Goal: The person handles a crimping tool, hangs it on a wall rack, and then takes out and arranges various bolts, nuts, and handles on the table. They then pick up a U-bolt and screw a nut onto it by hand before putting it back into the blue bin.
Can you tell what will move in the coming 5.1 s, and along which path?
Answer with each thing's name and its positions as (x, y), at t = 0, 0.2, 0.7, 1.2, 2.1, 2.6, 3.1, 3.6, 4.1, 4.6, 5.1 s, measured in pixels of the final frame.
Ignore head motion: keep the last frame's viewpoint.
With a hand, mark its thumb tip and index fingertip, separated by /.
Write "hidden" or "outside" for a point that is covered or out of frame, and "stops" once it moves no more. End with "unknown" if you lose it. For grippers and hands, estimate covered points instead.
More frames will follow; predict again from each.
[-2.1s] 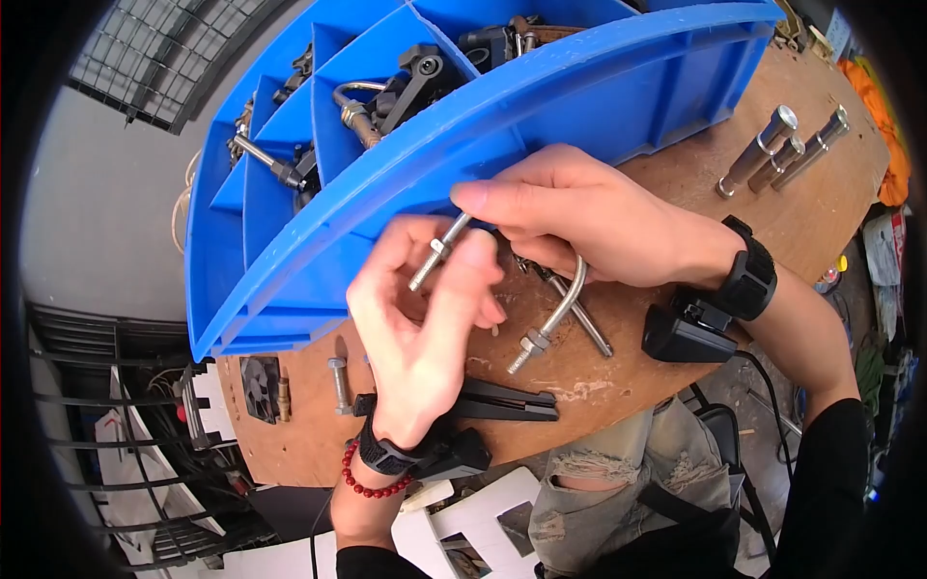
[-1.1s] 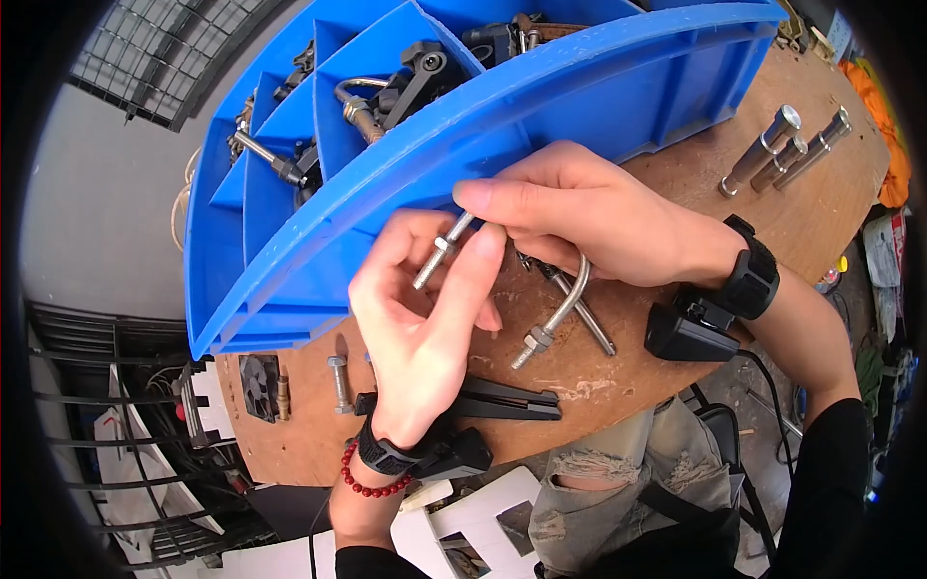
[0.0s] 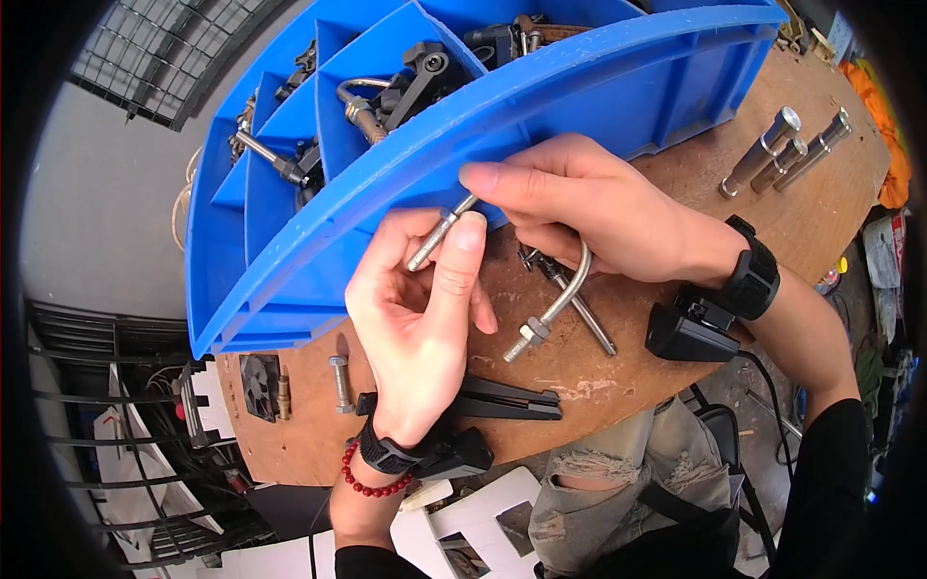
steel U-bolt: (532, 229) (532, 230) (530, 230) (537, 243) (537, 238) (533, 225) (520, 215) (523, 231) (510, 200) (522, 238) (484, 207)
steel hex nut: (450, 219) (453, 224) (458, 224) (463, 225) (467, 225) (463, 221) (449, 231) (463, 235) (444, 217) (436, 223) (428, 228)
left hand: (470, 229)/(470, 235) (483, 233)/(463, 219) (457, 218)/(478, 242) (472, 228)/(479, 233) (486, 236)/(476, 221) (481, 227)/(475, 221) (468, 229)/(461, 225) (488, 236)/(465, 219) (467, 225)/(463, 229) (464, 228)/(483, 257) (403, 221)/(453, 259)
right hand: (478, 181)/(529, 254) (473, 185)/(519, 264) (474, 187)/(531, 259) (475, 194)/(529, 261) (475, 198)/(517, 270) (482, 177)/(516, 245) (491, 177)/(552, 242) (480, 206)/(503, 265) (501, 158)/(514, 240) (484, 212)/(513, 277) (485, 189)/(528, 255)

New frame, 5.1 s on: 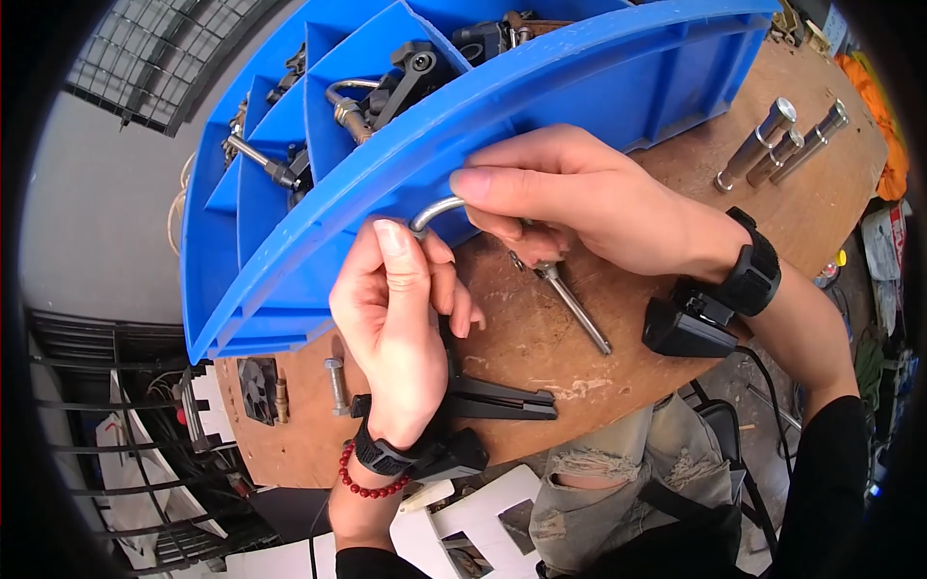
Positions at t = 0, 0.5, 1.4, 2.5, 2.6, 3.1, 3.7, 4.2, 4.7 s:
steel U-bolt: (471, 207) (484, 228) (452, 233) (450, 203) (449, 204) (454, 207) (450, 197) (453, 200) (457, 209)
steel hex nut: (416, 230) (434, 232) (415, 252) (389, 227) (390, 226) (401, 225) (402, 218) (405, 218) (411, 230)
left hand: (390, 223)/(442, 260) (401, 222)/(446, 267) (374, 233)/(429, 260) (349, 230)/(427, 259) (353, 229)/(430, 252) (354, 236)/(442, 233) (343, 244)/(424, 195) (351, 241)/(441, 225) (364, 233)/(442, 214)
right hand: (470, 190)/(517, 255) (466, 206)/(513, 269) (455, 209)/(484, 289) (457, 182)/(506, 253) (457, 185)/(503, 255) (458, 187)/(488, 262) (465, 173)/(501, 246) (467, 175)/(509, 251) (460, 187)/(512, 252)

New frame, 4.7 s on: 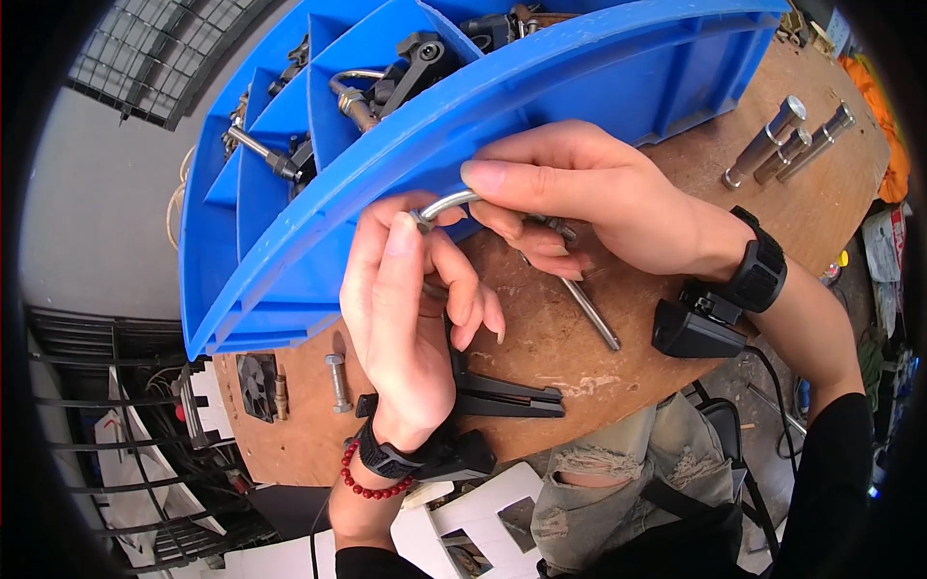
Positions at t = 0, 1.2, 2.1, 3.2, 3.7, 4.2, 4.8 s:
steel hex nut: (420, 220) (423, 246) (422, 249) (423, 224) (416, 244) (421, 240) (427, 248)
left hand: (371, 222)/(451, 204) (351, 222)/(453, 248) (354, 220)/(451, 262) (372, 225)/(447, 234) (355, 217)/(431, 272) (364, 218)/(441, 257) (367, 219)/(444, 268)
right hand: (474, 175)/(525, 244) (471, 180)/(535, 253) (474, 175)/(532, 249) (481, 150)/(538, 224) (475, 177)/(531, 250) (472, 177)/(532, 250) (471, 178)/(526, 258)

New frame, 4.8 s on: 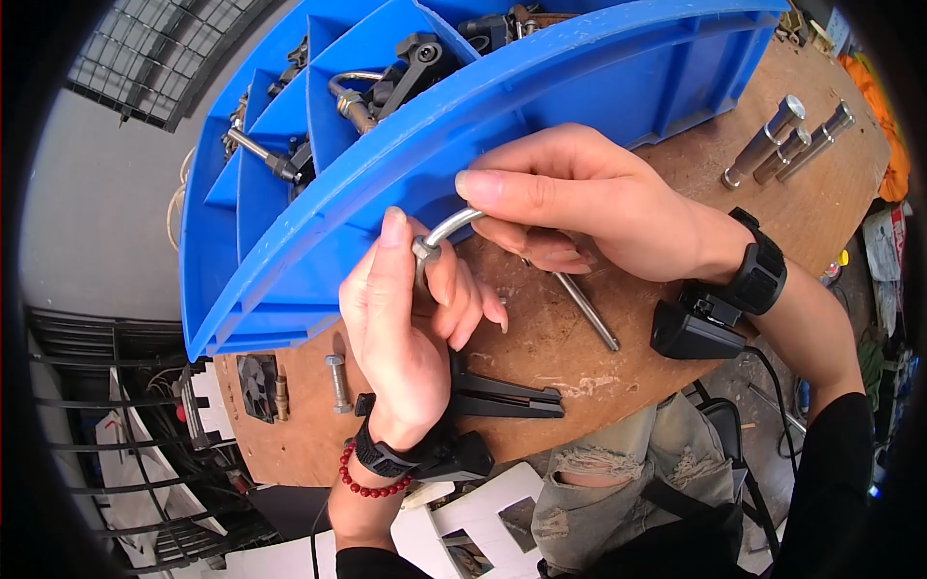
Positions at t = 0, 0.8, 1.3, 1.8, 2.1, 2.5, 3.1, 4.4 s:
left hand: (365, 221)/(443, 270) (360, 219)/(441, 288) (361, 220)/(442, 285) (372, 227)/(450, 248) (354, 225)/(449, 283) (359, 223)/(452, 279) (408, 235)/(456, 244) (428, 240)/(470, 253)

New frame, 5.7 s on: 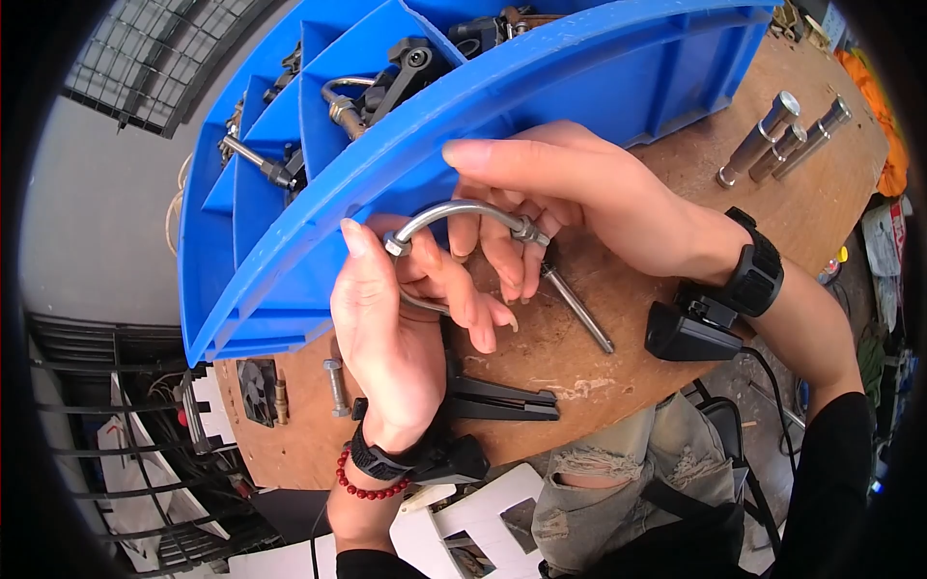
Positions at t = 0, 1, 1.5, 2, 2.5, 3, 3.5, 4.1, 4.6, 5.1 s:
steel U-bolt: (456, 213) (488, 241) (467, 257) (475, 262) (483, 250) (497, 245) (496, 244) (516, 290) (597, 373) (597, 374)
steel hex nut: (395, 245) hidden hidden (477, 254) (483, 241) (486, 249) (487, 227) (522, 285) (610, 381) (605, 380)
left hand: (323, 233)/(435, 262) (436, 224)/(509, 255) (436, 231)/(498, 241) (440, 234)/(487, 245) (441, 237)/(486, 266) (450, 235)/(492, 266) (462, 225)/(506, 248) (461, 227)/(493, 256) (467, 234)/(495, 261) (585, 399)/(561, 370)
right hand: (454, 146)/(480, 269) (473, 223)/(498, 279) (464, 229)/(493, 273) (472, 228)/(513, 269) (491, 212)/(532, 262) (498, 207)/(506, 260) (497, 206)/(520, 247) (491, 205)/(508, 242) (480, 215)/(509, 240) (482, 216)/(538, 227)

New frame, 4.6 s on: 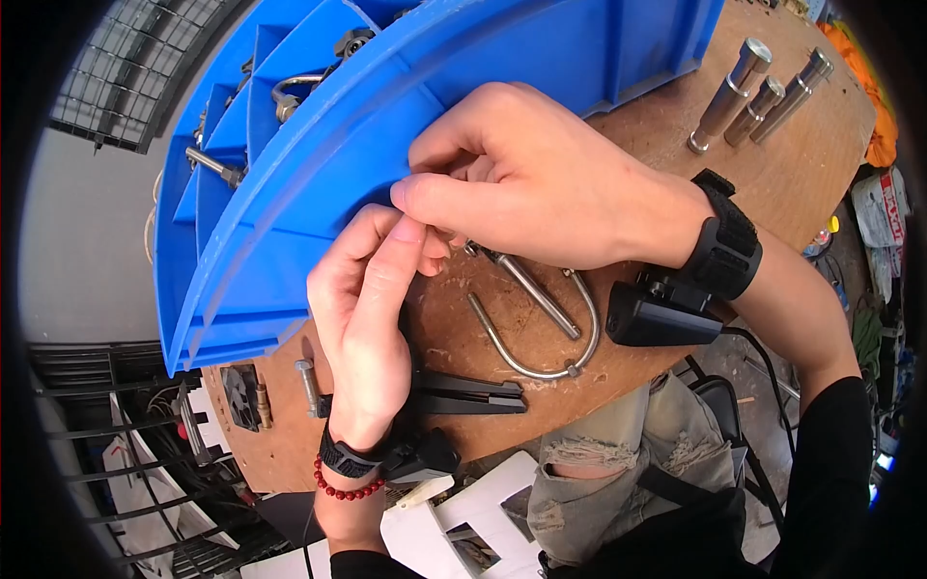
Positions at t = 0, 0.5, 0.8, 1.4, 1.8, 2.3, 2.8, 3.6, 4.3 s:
steel U-bolt: (558, 362) (563, 363) (571, 346) (473, 204) (596, 354) (593, 359) (575, 333) (467, 194) (455, 187)
steel hex nut: (574, 371) (571, 368) (572, 351) (460, 220) (612, 347) (610, 350) (591, 333) (450, 195) (434, 198)
left hand: (401, 218)/(438, 245) (555, 389)/(525, 359) (554, 374)/(525, 349) (450, 238)/(439, 247) (462, 259)/(466, 269) (546, 381)/(533, 354) (520, 333)/(506, 307) (419, 225)/(420, 235) (413, 220)/(429, 224)
right hand: (413, 197)/(452, 222) (418, 198)/(484, 206) (407, 181)/(453, 219) (426, 50)/(459, 178) (412, 81)/(487, 199) (394, 121)/(507, 218) (399, 107)/(509, 212) (395, 110)/(477, 193) (394, 130)/(416, 187)

